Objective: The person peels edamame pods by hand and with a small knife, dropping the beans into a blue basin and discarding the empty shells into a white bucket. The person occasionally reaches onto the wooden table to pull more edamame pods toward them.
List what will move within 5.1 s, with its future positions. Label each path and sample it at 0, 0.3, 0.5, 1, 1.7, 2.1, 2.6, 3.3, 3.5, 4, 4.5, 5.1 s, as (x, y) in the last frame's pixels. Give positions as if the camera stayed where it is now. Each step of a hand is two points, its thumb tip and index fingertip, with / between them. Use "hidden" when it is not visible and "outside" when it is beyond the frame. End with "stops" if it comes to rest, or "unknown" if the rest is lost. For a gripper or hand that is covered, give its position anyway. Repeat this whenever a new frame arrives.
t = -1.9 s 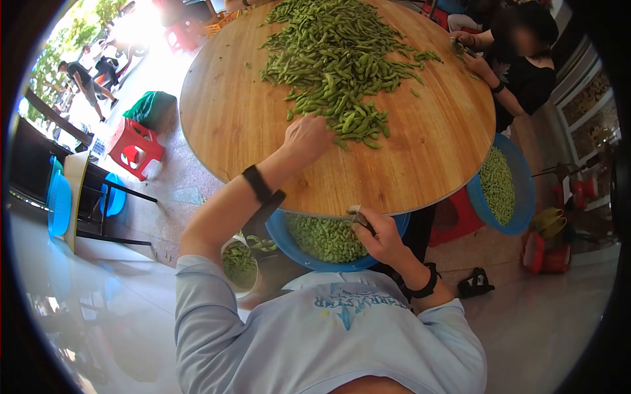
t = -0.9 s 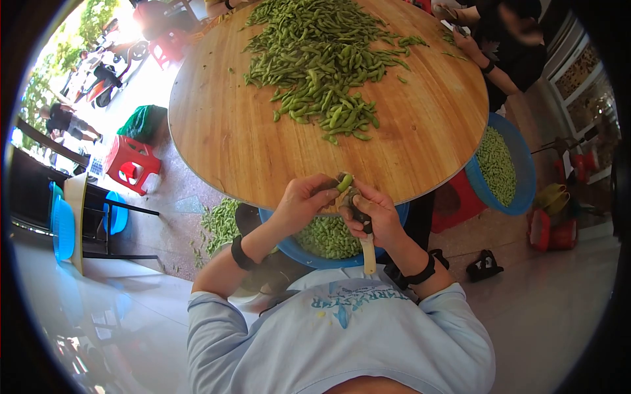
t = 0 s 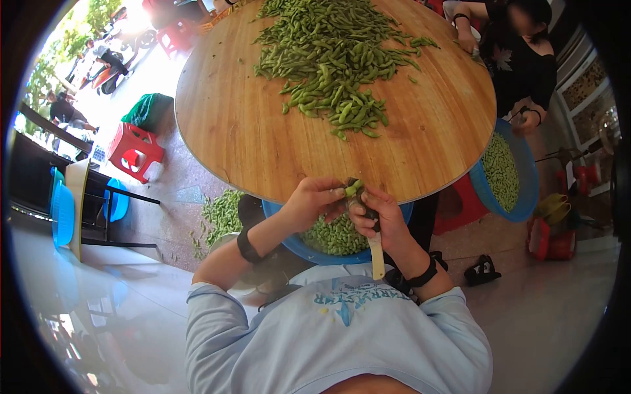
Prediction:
small knife with cream handle: (376, 247) (372, 249) (369, 247) (373, 244) (376, 221) (377, 209) (385, 228) (372, 224) (393, 237) (392, 202) (393, 204) (378, 234)
green edamame pod: (353, 187) (351, 187) (350, 190) (349, 189) (349, 200) (358, 205) (352, 200) hidden hidden hidden hidden hidden
left hand: (342, 192)/(348, 190) (347, 196)/(344, 183) (341, 183)/(345, 192) (344, 187)/(348, 190) (343, 197)/(349, 198) (352, 208)/(354, 206) (350, 205)/(350, 195) (204, 200)/(208, 190) (150, 172)/(137, 161) (246, 20)/(233, 8) (339, 115)/(336, 106) (335, 165)/(338, 157)
right hand: (367, 192)/(355, 189) (364, 192)/(354, 192) (363, 196)/(350, 190) (362, 201)/(348, 184) (356, 209)/(353, 193) (364, 212)/(361, 197) (363, 203)/(367, 198) (358, 227)/(362, 218) (380, 201)/(376, 191) (396, 157)/(388, 151) (395, 163)/(387, 152) (373, 180)/(362, 171)

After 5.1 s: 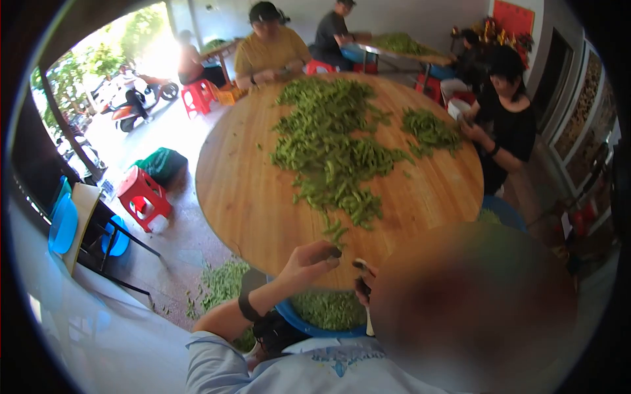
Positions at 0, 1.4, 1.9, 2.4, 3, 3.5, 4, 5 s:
small knife with cream handle: (369, 317) (371, 332) (359, 328) (364, 328) (368, 326) (365, 329) (363, 331) (368, 337)
green edamame pod: hidden (349, 288) (347, 283) (347, 286) (351, 295) (349, 303) (350, 296) (351, 294)
left hand: (334, 259)/(338, 252) (339, 289)/(342, 287) (343, 287)/(345, 282) (342, 289)/(345, 286) (343, 295)/(348, 295) (343, 302)/(345, 302) (343, 301)/(348, 291) (344, 298)/(347, 294)
right hand: (367, 272)/(358, 263) (362, 290)/(348, 288) (355, 291)/(342, 286) (354, 296)/(344, 279) (351, 305)/(347, 288) (346, 309)/(349, 295) (357, 299)/(355, 297) (359, 304)/(347, 293)

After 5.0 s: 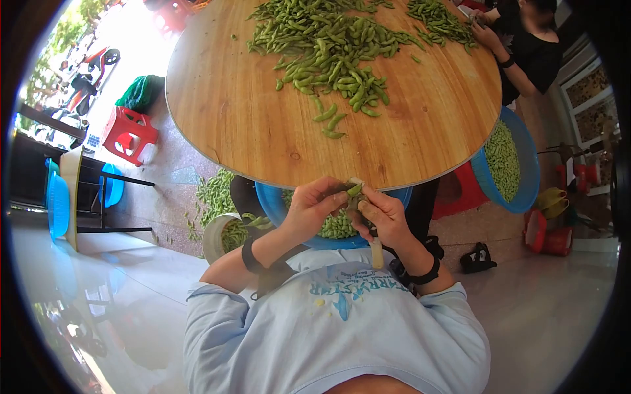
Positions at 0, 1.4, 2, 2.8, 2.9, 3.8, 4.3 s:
small knife with cream handle: (376, 246) (377, 239) (375, 234) (371, 240) (376, 242) (370, 259) (372, 235)
green edamame pod: (353, 190) (357, 191) (359, 203) (354, 200) (355, 199) hidden hidden
green edamame pod: (326, 113) (326, 113) (326, 113) (326, 113) (326, 113) (331, 112) (343, 163)
left hand: (345, 196)/(348, 191) (347, 190)/(350, 194) (351, 201)/(354, 208) (348, 212)/(344, 193) (347, 209)/(344, 193) (330, 135)/(332, 128) (336, 165)/(338, 162)
right hand: (363, 204)/(348, 189) (362, 197)/(354, 186) (366, 197)/(359, 194) (353, 198)/(355, 198) (354, 201)/(355, 202) (367, 207)/(352, 213) (366, 181)/(351, 171)

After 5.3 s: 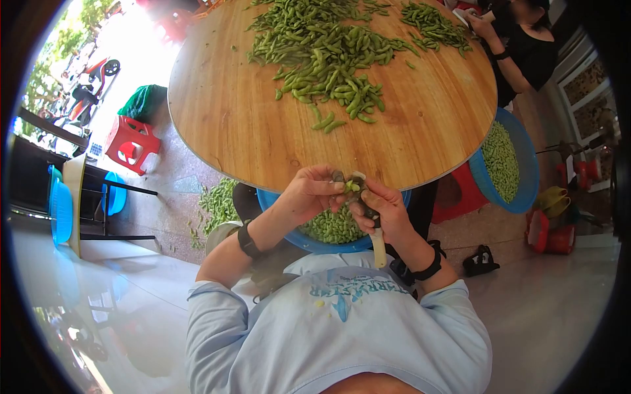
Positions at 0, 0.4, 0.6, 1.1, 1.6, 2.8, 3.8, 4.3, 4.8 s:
small knife with cream handle: (378, 239) (375, 244) (377, 240) (375, 245) (374, 240) (360, 205) (373, 230) (374, 229) (382, 239)
green edamame pod: (324, 121) (324, 121) (324, 121) (324, 121) (324, 121) (324, 121) (356, 168) (352, 177) (345, 184)
left hand: (339, 186)/(340, 180) (340, 192)/(338, 183) (340, 192)/(341, 188) (337, 194)/(334, 186) (340, 188)/(343, 186) (279, 192)/(277, 185) (344, 171)/(345, 177) (338, 165)/(345, 168) (337, 191)/(333, 180)
right hand: (368, 191)/(352, 180) (365, 191)/(351, 189) (366, 191)/(352, 188) (362, 188)/(350, 187) (365, 192)/(351, 187) (350, 211)/(347, 198) (366, 180)/(352, 162) (363, 183)/(349, 169) (362, 187)/(351, 190)

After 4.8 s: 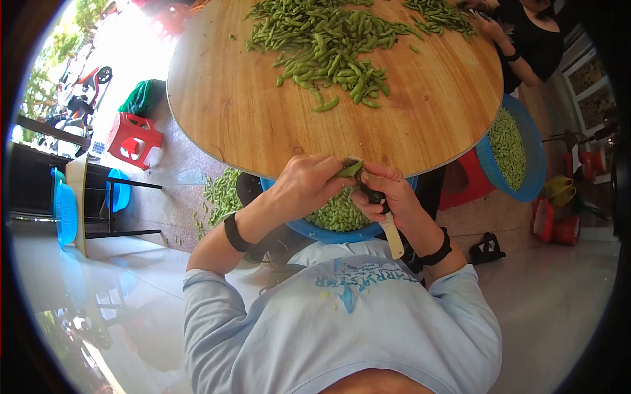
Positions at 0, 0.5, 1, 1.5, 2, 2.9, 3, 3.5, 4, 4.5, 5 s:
small knife with cream handle: (389, 228) (379, 225) (407, 231) (394, 221) (391, 204) (370, 208) (370, 210) (379, 228) (378, 226) (372, 196) (373, 208)
green edamame pod: (350, 170) (360, 163) (372, 184) (294, 151) (232, 127) stops
green edamame pod: hidden hidden hidden hidden (321, 90) (351, 143) (353, 148) (352, 166) (362, 170) (359, 191) (359, 204)
left hand: (342, 178)/(338, 166) (348, 162)/(345, 170) (352, 197)/(364, 187) (275, 159)/(273, 155) (316, 97)/(307, 91) (340, 152)/(344, 142) (342, 154)/(345, 146) (346, 173)/(346, 157) (352, 183)/(357, 171) (357, 206)/(359, 197) (346, 214)/(360, 199)
right hand: (368, 174)/(356, 176) (366, 177)/(352, 168) (385, 195)/(372, 175) (378, 181)/(367, 160) (383, 153)/(371, 138) (361, 155)/(347, 144) (360, 157)/(349, 146) (367, 168)/(356, 167) (363, 178)/(359, 168) (364, 196)/(365, 182) (370, 210)/(369, 201)

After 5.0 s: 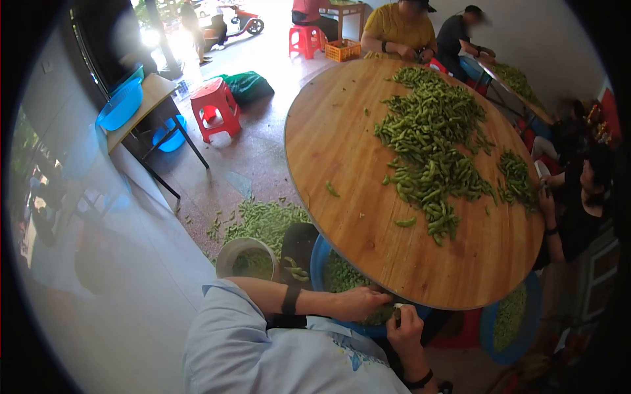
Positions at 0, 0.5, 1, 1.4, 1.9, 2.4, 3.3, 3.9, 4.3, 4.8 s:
small knife with cream handle: (397, 316) (395, 314) (412, 318) (411, 319) (411, 330) (401, 336) (416, 300) (402, 314) (398, 313) (408, 312)
green edamame pod: (405, 223) (405, 223) (413, 264) (410, 274) (402, 289) (399, 282) (404, 286) (389, 303) (389, 305) (379, 292)
left hand: (373, 310)/(390, 304) (367, 252)/(371, 245) (411, 263)/(413, 258) (408, 277)/(412, 272) (399, 282)/(401, 281) (396, 288)/(400, 280) (398, 289)/(398, 290) (385, 307)/(389, 301) (379, 308)/(388, 301) (375, 297)/(382, 289)
right hand: (394, 316)/(399, 309) (388, 310)/(396, 303) (427, 286)/(422, 268) (422, 289)/(419, 267) (420, 294)/(410, 281) (417, 293)/(409, 287) (403, 296)/(418, 282) (398, 310)/(403, 301) (395, 312)/(397, 306) (398, 306)/(401, 301)

